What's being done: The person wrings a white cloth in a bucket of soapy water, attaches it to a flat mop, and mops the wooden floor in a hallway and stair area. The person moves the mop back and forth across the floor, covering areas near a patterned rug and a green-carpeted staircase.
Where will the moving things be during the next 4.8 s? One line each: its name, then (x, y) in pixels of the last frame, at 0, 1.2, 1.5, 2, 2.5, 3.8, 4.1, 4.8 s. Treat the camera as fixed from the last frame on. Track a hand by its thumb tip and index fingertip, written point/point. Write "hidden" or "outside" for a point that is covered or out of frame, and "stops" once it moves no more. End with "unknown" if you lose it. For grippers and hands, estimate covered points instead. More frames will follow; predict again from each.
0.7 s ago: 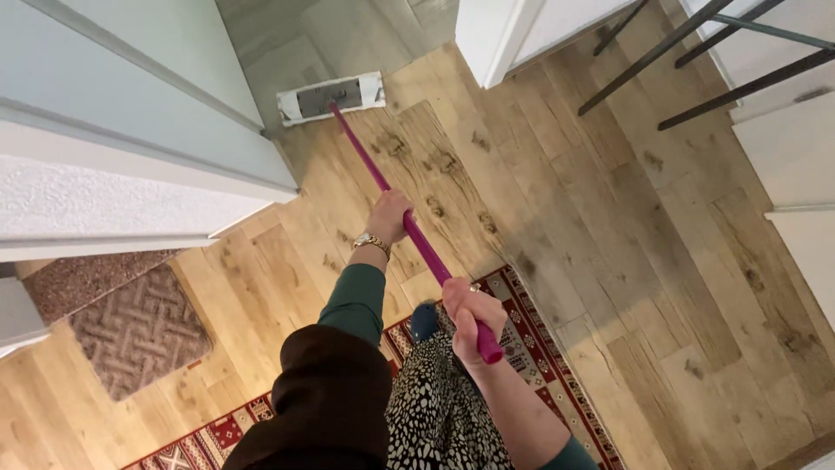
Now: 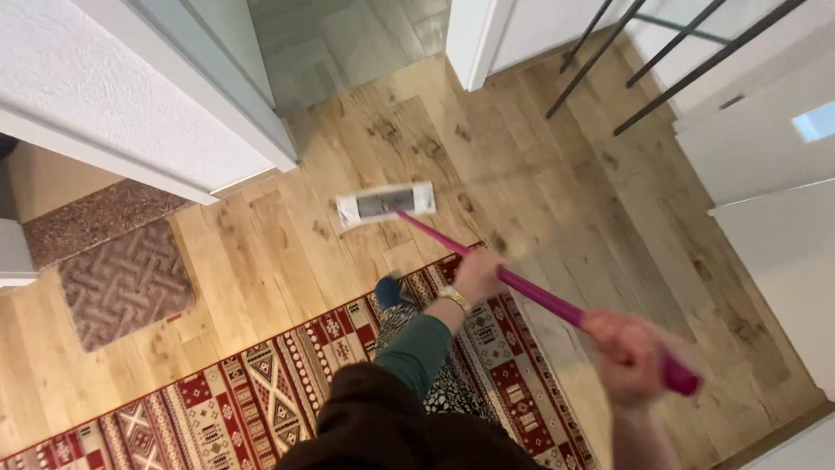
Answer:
flat mop with pink handle and white cloth: (457, 247) (227, 378) (156, 416) (276, 368) (169, 382) outside outside outside
left hand: (514, 283)/(496, 288) (318, 359)/(321, 359) (251, 399)/(252, 394) (373, 363)/(367, 358) (279, 355)/(279, 354) (118, 288)/(126, 297) (79, 252)/(79, 257) (3, 213)/(16, 212)
right hand: (625, 334)/(620, 360) (368, 374)/(378, 364) (257, 430)/(259, 452) (448, 365)/(459, 385) (263, 395)/(270, 413) outside outside outside

